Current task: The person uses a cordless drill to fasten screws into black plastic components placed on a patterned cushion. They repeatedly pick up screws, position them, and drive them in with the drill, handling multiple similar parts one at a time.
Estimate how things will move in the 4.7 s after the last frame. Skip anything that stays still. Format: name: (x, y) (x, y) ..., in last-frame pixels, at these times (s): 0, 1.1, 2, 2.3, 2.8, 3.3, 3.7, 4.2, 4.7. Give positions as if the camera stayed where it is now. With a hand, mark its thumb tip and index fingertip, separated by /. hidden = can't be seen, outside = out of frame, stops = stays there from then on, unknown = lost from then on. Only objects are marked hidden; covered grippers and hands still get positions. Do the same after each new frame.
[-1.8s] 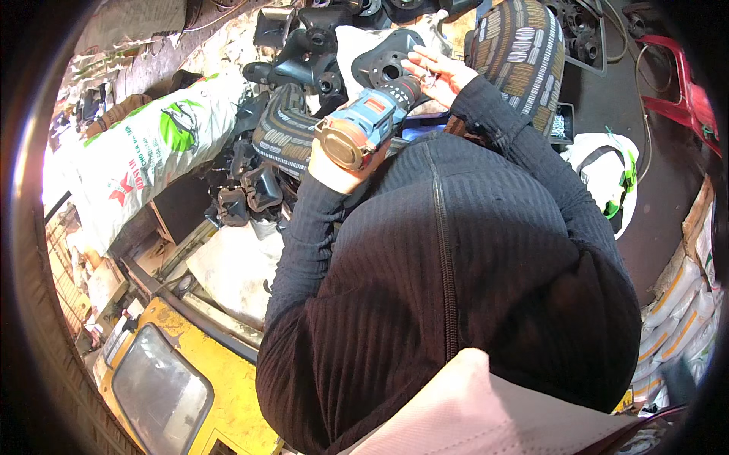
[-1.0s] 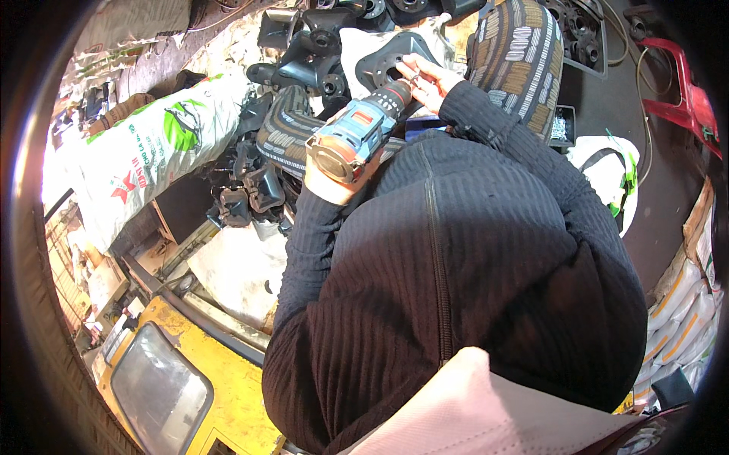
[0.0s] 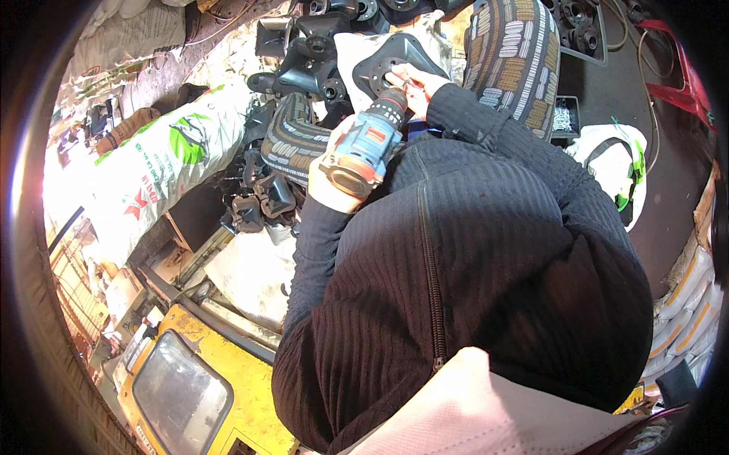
blue and red cordless drill: (367, 146) (341, 104) (355, 107) (358, 84) (384, 178) (373, 184) stops
black plastic horn with round flange: (391, 65) (394, 75) (393, 87) (397, 81) (407, 75) (385, 26) (336, 34) outside outside
square black plastic horn: hidden hidden hidden hidden hidden (311, 173) (304, 187) (374, 69) (397, 71)
left hand: (383, 165)/(365, 121) (360, 121)/(334, 97) (366, 115)/(353, 91) (368, 103)/(354, 80) (388, 201)/(361, 164) (326, 181)/(310, 181) (289, 186)/(299, 200) (338, 57)/(333, 60) (343, 89)/(331, 84)
right hand: (405, 69)/(395, 67) (408, 71)/(413, 77) (401, 87)/(405, 92) (400, 79)/(408, 80) (406, 58)/(417, 67) (357, 13)/(370, 18) (320, 24)/(321, 29) outside (586, 40)/(591, 44)

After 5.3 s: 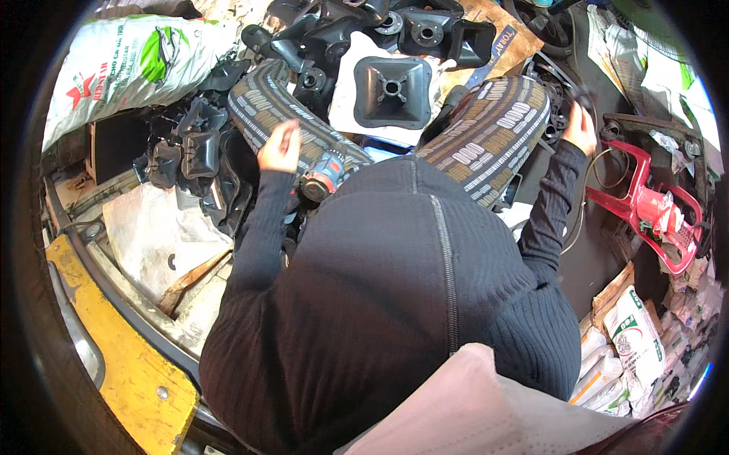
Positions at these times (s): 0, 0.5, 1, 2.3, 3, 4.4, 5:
blue and red cordless drill: (323, 176) (325, 174) (298, 153) (331, 124) (321, 93) (320, 63) (326, 73)
round black flange ring: (582, 100) (395, 85) (393, 87) hidden (386, 90) (369, 86) (377, 92)
left hand: (297, 133)/(295, 123) (322, 192)/(308, 163) (300, 185)/(289, 163) (345, 151)/(347, 114) (336, 120)/(316, 83) (337, 84)/(328, 81) (328, 96)/(325, 58)
right hand: (571, 107)/(575, 103) (401, 97)/(402, 92) (412, 96)/(402, 93) (413, 91)/(400, 64) (404, 83)/(406, 89) (385, 71)/(382, 76) (390, 81)/(397, 82)

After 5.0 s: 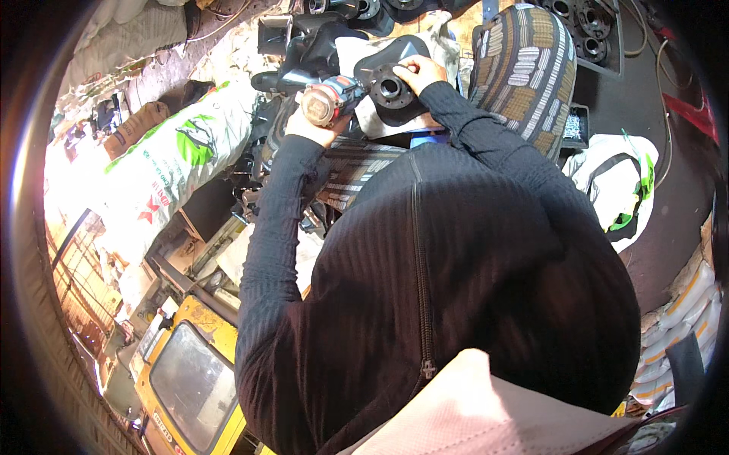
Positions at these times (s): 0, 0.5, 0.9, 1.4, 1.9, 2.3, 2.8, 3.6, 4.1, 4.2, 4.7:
blue and red cordless drill: (331, 100) (338, 97) (334, 144) (347, 159) (340, 167) (320, 149) (315, 132) (313, 160) (333, 113) (335, 108) (343, 77)
square black plastic horn: (392, 80) (394, 82) (393, 87) (382, 95) (382, 95) (396, 81) (392, 80) (391, 67) (394, 73) stops
left hand: (342, 124)/(319, 92) (355, 122)/(331, 91) (362, 168)/(336, 141) (373, 186)/(351, 149) (358, 199)/(345, 168) (347, 173)/(331, 153) (342, 147)/(325, 136) (338, 175)/(313, 153) (360, 131)/(330, 101) (361, 128)/(332, 99) (351, 107)/(341, 79)
right hand: (396, 71)/(404, 66) (395, 68)/(401, 65) (429, 94)/(417, 46) (431, 111)/(384, 75) (431, 128)/(368, 107) (416, 41)/(420, 38) (399, 52)/(409, 61) (408, 53)/(414, 57) (406, 63)/(402, 62) (405, 66)/(400, 62) (403, 70)/(399, 70)

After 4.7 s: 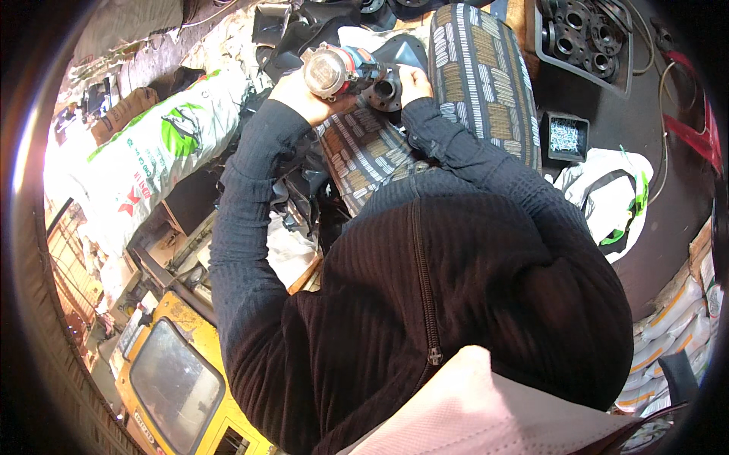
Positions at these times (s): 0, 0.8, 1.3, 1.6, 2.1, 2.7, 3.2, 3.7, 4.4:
blue and red cordless drill: (339, 71) (339, 86) (323, 164) (333, 182) (340, 173) (333, 176) (343, 200) (333, 193) (331, 198)
small silver screws: hidden hidden hidden hidden hidden (573, 128) (436, 107) (413, 123) (401, 125)
left hand: (345, 103)/(337, 73) (346, 115)/(327, 83) (344, 177)/(323, 152) (357, 198)/(333, 173) (358, 188)/(343, 167) (354, 190)/(336, 170) (365, 213)/(357, 204) (353, 209)/(344, 194) (348, 206)/(338, 183)
right hand: (403, 68)/(399, 67) (394, 74)/(398, 77) (561, 116)/(567, 112) (550, 130)/(559, 122) (551, 132)/(557, 124) (577, 121)/(576, 120) (447, 111)/(430, 98) (418, 118)/(409, 115) (406, 122)/(397, 121)

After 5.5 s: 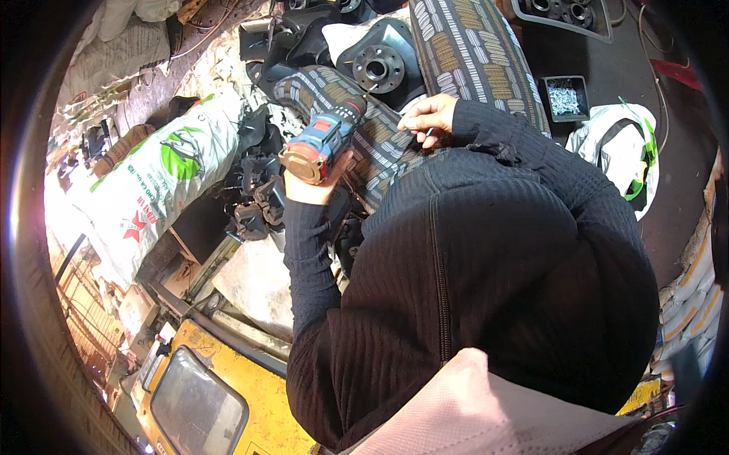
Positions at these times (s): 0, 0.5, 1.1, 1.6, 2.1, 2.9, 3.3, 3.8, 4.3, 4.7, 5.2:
blue and red cordless drill: (322, 141) (332, 131) (346, 135) (336, 149) (345, 162) (350, 127) (355, 122) (358, 100) (384, 178) stops
square black plastic horn: (380, 58) (380, 58) (380, 58) (380, 58) (380, 58) (380, 58) (380, 58) (380, 58) (378, 44) outside outside
round black flange ring: (377, 69) (377, 69) (377, 69) (377, 69) (377, 69) (377, 69) (377, 69) (377, 69) (362, 37) hidden hidden
small silver screws: (404, 127) (441, 88) (433, 76) (409, 86) (410, 96) hidden hidden hidden hidden hidden hidden
left hand: (346, 159)/(324, 137) (349, 148)/(328, 126) (351, 148)/(337, 118) (362, 167)/(351, 144) (374, 182)/(364, 162) (368, 143)/(349, 117) (375, 135)/(354, 98) (380, 122)/(360, 93) (401, 193)/(380, 153) (322, 173)/(312, 169) (332, 114)/(321, 111)
right hand: (406, 124)/(399, 127) (451, 85)/(435, 88) (441, 73)/(436, 77) (423, 81)/(414, 86) (419, 88)/(411, 97) (400, 98)/(402, 91) (403, 112)/(400, 94) (399, 101)/(396, 87) (379, 33)/(376, 39) outside outside

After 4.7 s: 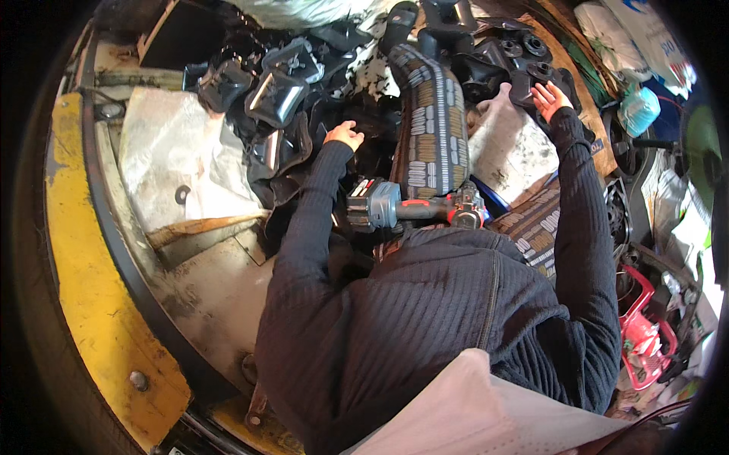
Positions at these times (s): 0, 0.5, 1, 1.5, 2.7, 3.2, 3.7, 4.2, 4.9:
square black plastic horn: hidden hidden (364, 82) (536, 159) (527, 146) (532, 164) stops
left hand: (364, 134)/(356, 120) (398, 107)/(391, 95) (343, 68)/(332, 65) (491, 153)/(520, 161) (501, 149)/(502, 128) (483, 129)/(487, 108) stops
right hand: (547, 81)/(540, 83) (605, 197)/(601, 187) (580, 271)/(581, 269) (598, 187)/(609, 190) (516, 178)/(514, 165) (532, 267)/(536, 262) (518, 251)/(527, 250) (520, 253)/(527, 252) (525, 256)/(525, 255)

